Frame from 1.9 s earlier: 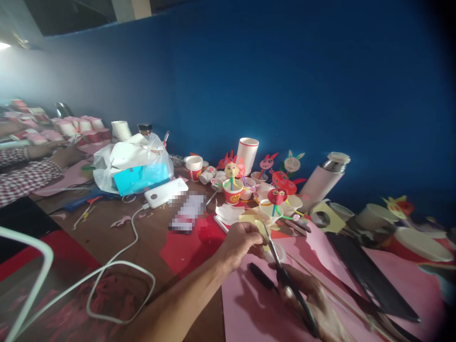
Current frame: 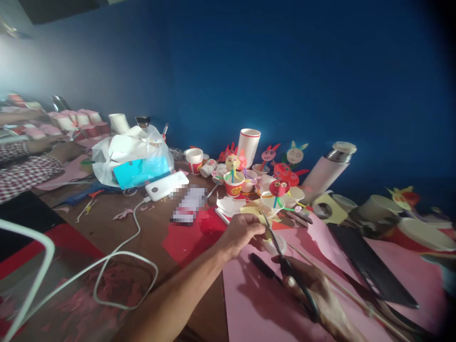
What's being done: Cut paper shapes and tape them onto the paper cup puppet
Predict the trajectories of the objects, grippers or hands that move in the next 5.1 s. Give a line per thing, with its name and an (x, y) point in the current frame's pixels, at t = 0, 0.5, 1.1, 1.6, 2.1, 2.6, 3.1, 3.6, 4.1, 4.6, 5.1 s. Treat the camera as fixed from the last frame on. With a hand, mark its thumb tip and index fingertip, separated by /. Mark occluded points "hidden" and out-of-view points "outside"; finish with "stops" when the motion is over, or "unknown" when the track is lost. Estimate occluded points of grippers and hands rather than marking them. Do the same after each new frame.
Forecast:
small yellow paper cutout: (263, 221) (262, 223) (260, 221) (261, 221) (260, 221) (259, 221) (257, 222) (256, 221) (256, 221) (254, 213) (252, 213)
left hand: (268, 228)/(264, 231) (266, 229)/(263, 232) (261, 222)/(261, 228) (263, 224)/(263, 229) (262, 225)/(262, 229) (262, 226)/(259, 230) (260, 226)/(257, 231) (258, 227)/(256, 232) (257, 228)/(255, 232) (260, 215)/(255, 222) (256, 219)/(252, 221)
right hand: (281, 279)/(272, 262) (282, 277)/(273, 263) (280, 279)/(272, 266) (283, 278)/(273, 266) (283, 276)/(273, 269) (285, 278)/(273, 271) (284, 281)/(272, 271) (283, 281)/(271, 270) (283, 281)/(275, 272) unknown

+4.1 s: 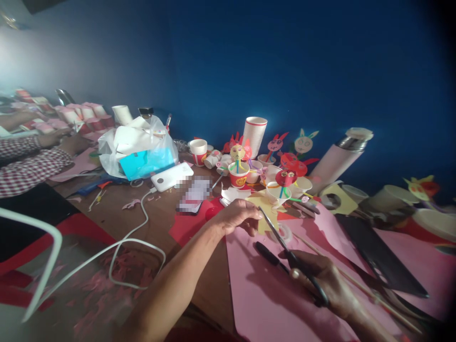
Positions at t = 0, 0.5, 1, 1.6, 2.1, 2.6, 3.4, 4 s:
black-handled scissors: (289, 254) hidden hidden (326, 257) (338, 260) stops
small yellow paper cutout: (261, 210) (259, 202) (257, 202) (250, 193) (257, 205) (266, 209) (269, 216) (271, 212)
left hand: (262, 217)/(260, 221) (265, 204)/(260, 211) (261, 208)/(257, 210) (255, 203)/(251, 202) (262, 209)/(258, 209) (265, 214)/(263, 212) (264, 221)/(266, 223) (267, 216)/(272, 218)

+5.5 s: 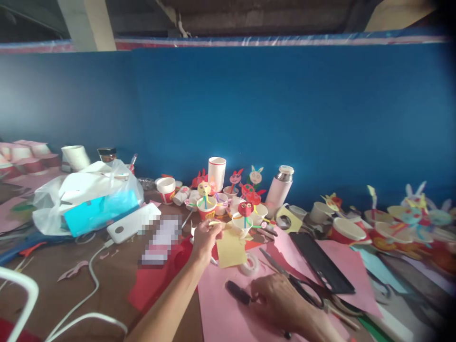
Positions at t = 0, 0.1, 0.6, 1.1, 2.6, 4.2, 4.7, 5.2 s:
small yellow paper cutout: (216, 223) (215, 225) (208, 226) (212, 230) (221, 232) (182, 217) (222, 233) (228, 238)
white glue stick: hidden hidden hidden hidden (227, 269) (237, 262) (241, 243) (245, 239)
black marker pen: (255, 304) (252, 307) (247, 319) stops
left hand: (224, 223)/(222, 225) (223, 226)/(221, 228) (213, 227)/(212, 226) (218, 229)/(217, 229) (224, 228)/(221, 229) (194, 218)/(188, 222) (226, 237)/(228, 235) (233, 243)/(235, 243)
right hand: (256, 299)/(260, 305) (256, 304)/(258, 312) (252, 284)/(257, 295) (285, 230)/(282, 232) (233, 264)/(237, 287) (236, 266)/(242, 270) (241, 250)/(240, 259) (243, 251)/(242, 246)

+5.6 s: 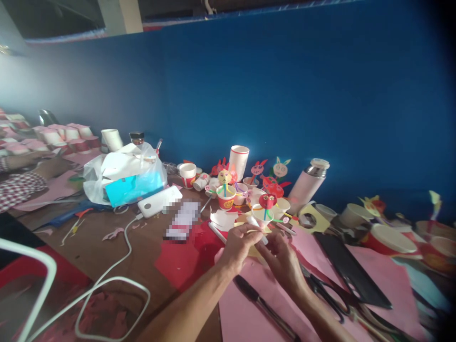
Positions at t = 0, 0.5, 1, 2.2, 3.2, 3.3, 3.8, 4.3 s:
small yellow paper cutout: (255, 235) (254, 238) (255, 244) (260, 248) hidden hidden hidden hidden
white glue stick: (258, 231) (258, 231) (258, 231) (280, 230) (286, 266) (287, 267) (280, 271) (275, 272)
left hand: (262, 233)/(263, 233) (260, 231)/(259, 230) (261, 233)/(260, 231) (263, 237)/(264, 237) (262, 275)/(267, 280) (260, 274)/(266, 279) (260, 275)/(265, 279) (262, 277)/(266, 283)
right hand: (258, 242)/(264, 243) (262, 242)/(262, 246) (270, 237)/(265, 256) (287, 232)/(280, 228) (292, 263)/(287, 263) (291, 265)/(286, 263) (280, 273)/(276, 272) (276, 277)/(271, 273)

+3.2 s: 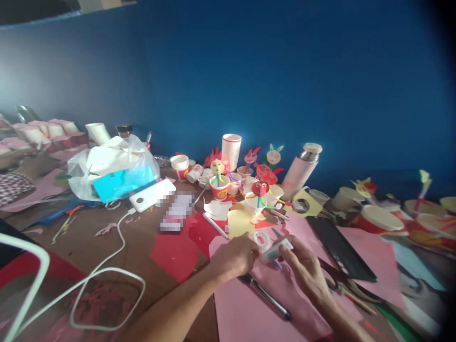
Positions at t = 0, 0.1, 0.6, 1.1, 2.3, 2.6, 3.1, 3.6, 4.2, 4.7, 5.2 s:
white glue stick: (277, 250) (278, 251) (272, 255) (267, 256) (274, 253) (266, 257) (267, 258) (268, 257) (264, 259) (273, 251) (261, 256)
left hand: (255, 260)/(260, 264) (254, 260)/(259, 264) (253, 260)/(259, 264) (255, 262)/(259, 267) (253, 261)/(256, 264) (256, 264)/(258, 264) (256, 267)/(256, 266) (258, 265)/(258, 264) (255, 264)/(257, 262) (251, 262)/(250, 259) (254, 262)/(251, 258)
right hand: (283, 247)/(278, 247) (282, 249)/(278, 247) (272, 257)/(268, 256) (268, 261)/(263, 258) (274, 255)/(272, 249) (266, 260)/(262, 257) (269, 259)/(266, 258) (267, 261)/(263, 254) (262, 263)/(259, 257) (275, 253)/(271, 246) (263, 261)/(258, 256)

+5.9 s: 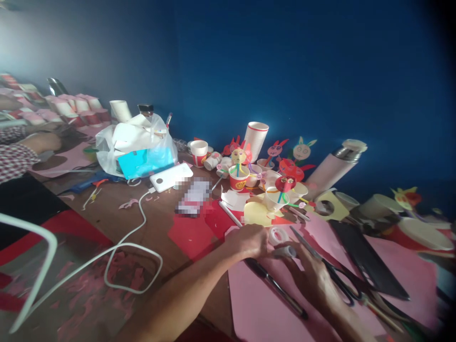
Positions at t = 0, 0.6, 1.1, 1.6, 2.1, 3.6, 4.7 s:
small yellow paper cutout: hidden hidden hidden hidden hidden (273, 246) (317, 197)
white glue stick: (284, 252) (291, 249) (293, 248) (298, 248) (310, 239) hidden (320, 240)
left hand: (267, 252)/(264, 250) (267, 254)/(264, 250) (267, 255)/(265, 250) (268, 257)/(265, 249) (265, 255)/(263, 253) (263, 246)/(269, 245) (241, 182)/(244, 187)
right hand: (285, 254)/(281, 248) (292, 253)/(288, 244) (294, 252)/(290, 243) (297, 252)/(293, 241) (315, 242)/(309, 236) (276, 238)/(277, 250) (321, 199)/(314, 202)

